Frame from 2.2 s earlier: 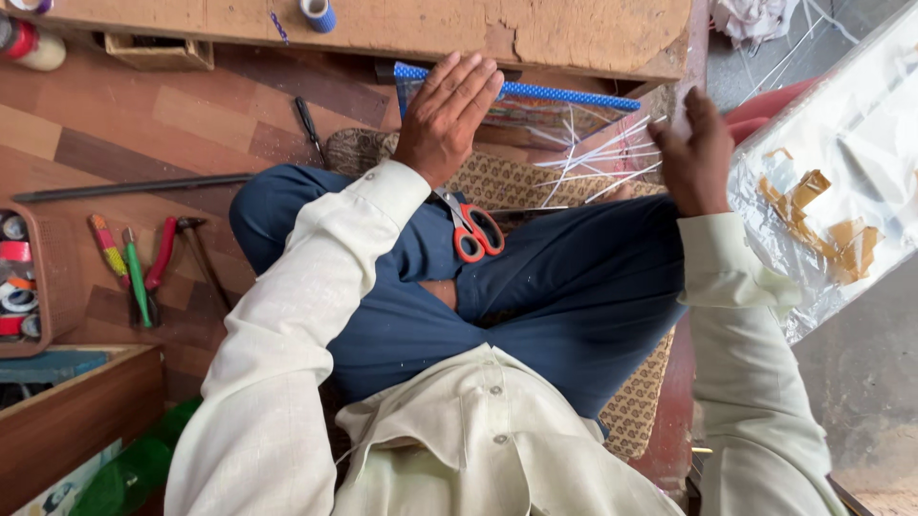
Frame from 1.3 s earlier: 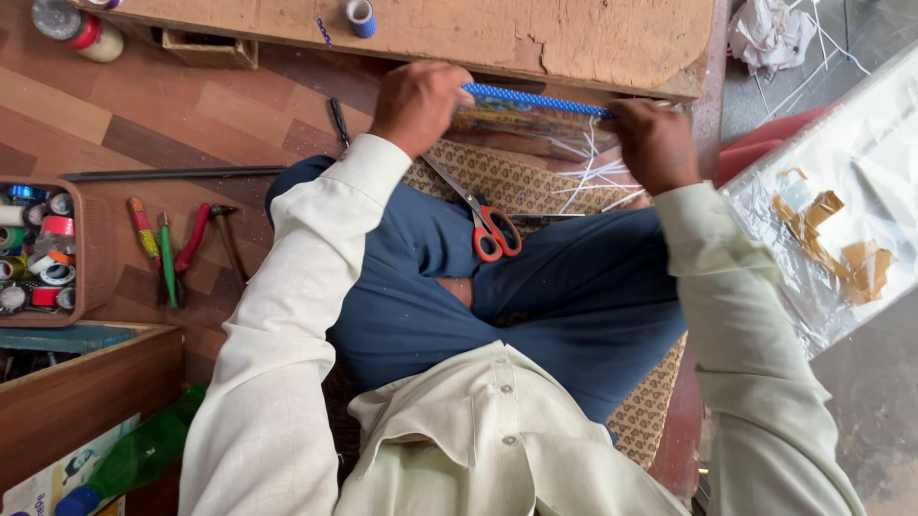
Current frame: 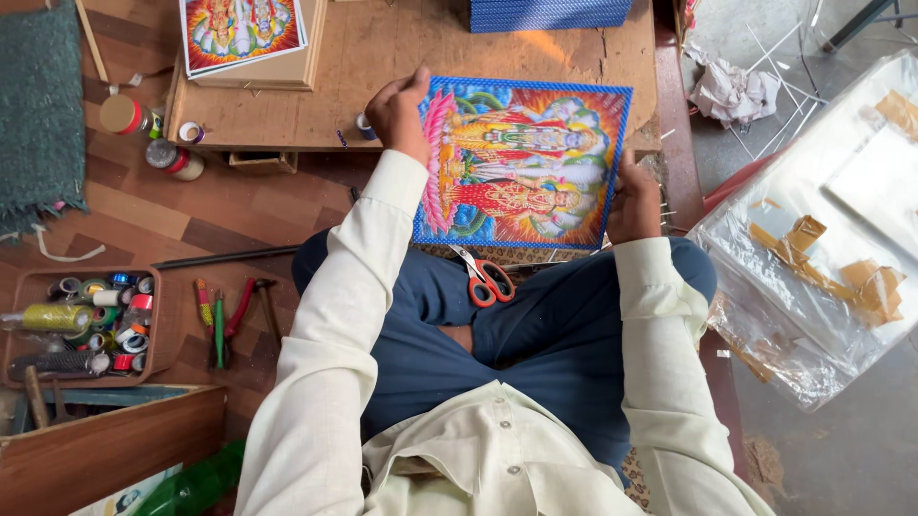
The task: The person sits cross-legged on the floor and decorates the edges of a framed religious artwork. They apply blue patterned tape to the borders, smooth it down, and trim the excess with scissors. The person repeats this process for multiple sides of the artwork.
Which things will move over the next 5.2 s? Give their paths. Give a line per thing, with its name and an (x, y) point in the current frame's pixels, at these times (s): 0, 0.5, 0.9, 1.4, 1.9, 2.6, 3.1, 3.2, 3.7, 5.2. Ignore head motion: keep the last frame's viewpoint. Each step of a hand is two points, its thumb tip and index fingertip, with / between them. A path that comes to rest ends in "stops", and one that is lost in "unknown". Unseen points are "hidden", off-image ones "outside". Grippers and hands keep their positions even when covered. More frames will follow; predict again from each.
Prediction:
blue-bordered deity picture board: (519, 165) (515, 158) (530, 160) (523, 179) (524, 160) (564, 30) outside outside outside hidden
left hand: (421, 68)/(420, 68) (405, 83)/(405, 84) (417, 85)/(421, 94) (463, 156)/(451, 143) (525, 125)/(519, 116) (481, 128)/(451, 51) outside outside outside unknown
right hand: (628, 148)/(602, 148) (602, 163)/(595, 166) (619, 161)/(612, 167) (611, 171)/(607, 172) (629, 160)/(635, 150) (645, 113)/(637, 92) outside outside outside (502, 139)/(506, 123)

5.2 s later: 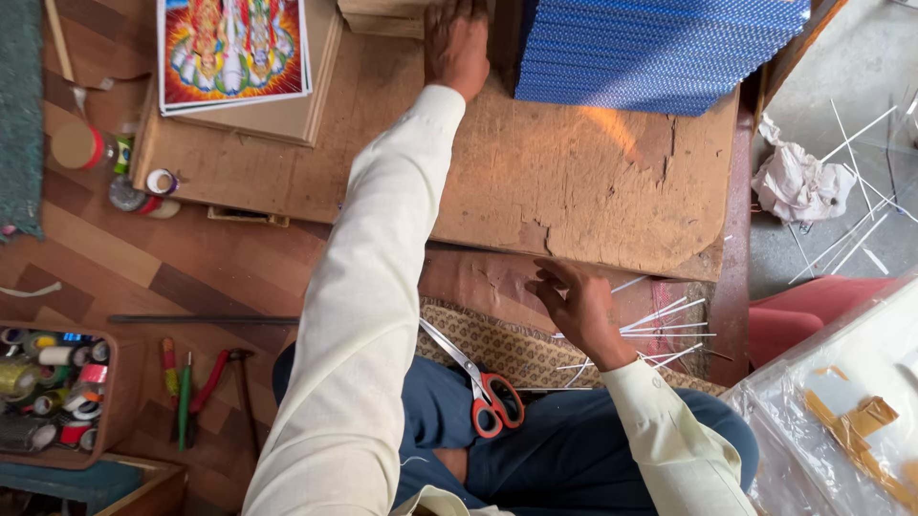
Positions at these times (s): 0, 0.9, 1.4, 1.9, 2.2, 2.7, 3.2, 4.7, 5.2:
plain brown backing board: (384, 4) hidden hidden (399, 27) (434, 132) (526, 231) (523, 242) (518, 229) (518, 229)
colorful deity paper print: (232, 34) (232, 34) (232, 34) (232, 34) (232, 34) hidden hidden hidden (213, 87)
right hand: (532, 286)/(540, 261) (529, 289)/(535, 266) (526, 290)/(531, 266) (533, 285)/(540, 264) (543, 296)/(544, 267) (583, 315)/(575, 309) (560, 355)/(576, 346) (506, 381)/(516, 375) (508, 393)/(516, 385)

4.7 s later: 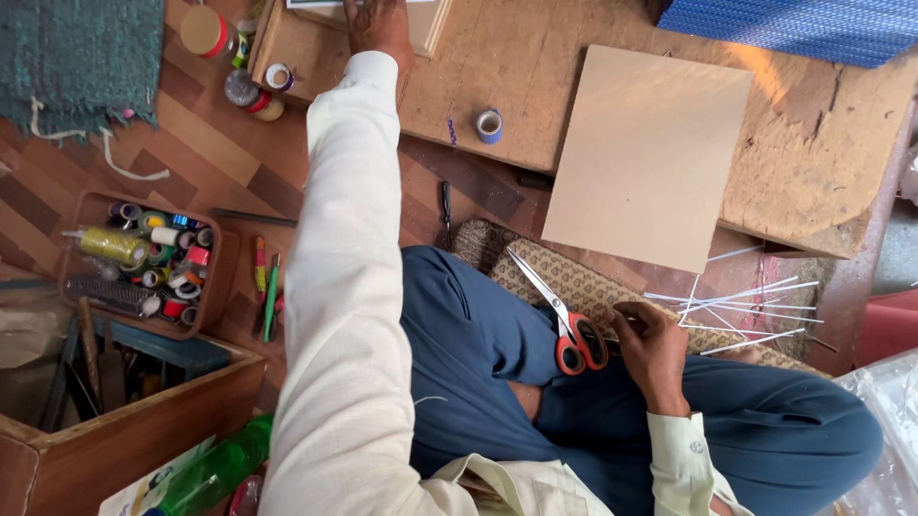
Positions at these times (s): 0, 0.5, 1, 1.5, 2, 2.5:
colorful deity paper print: hidden outside (494, 8) (722, 177) (659, 173) (644, 174)
right hand: (610, 312)/(619, 310) (612, 324)/(618, 320) (628, 333)/(642, 310) (763, 316)/(763, 297) (658, 271)/(645, 244) (664, 296)/(692, 264)

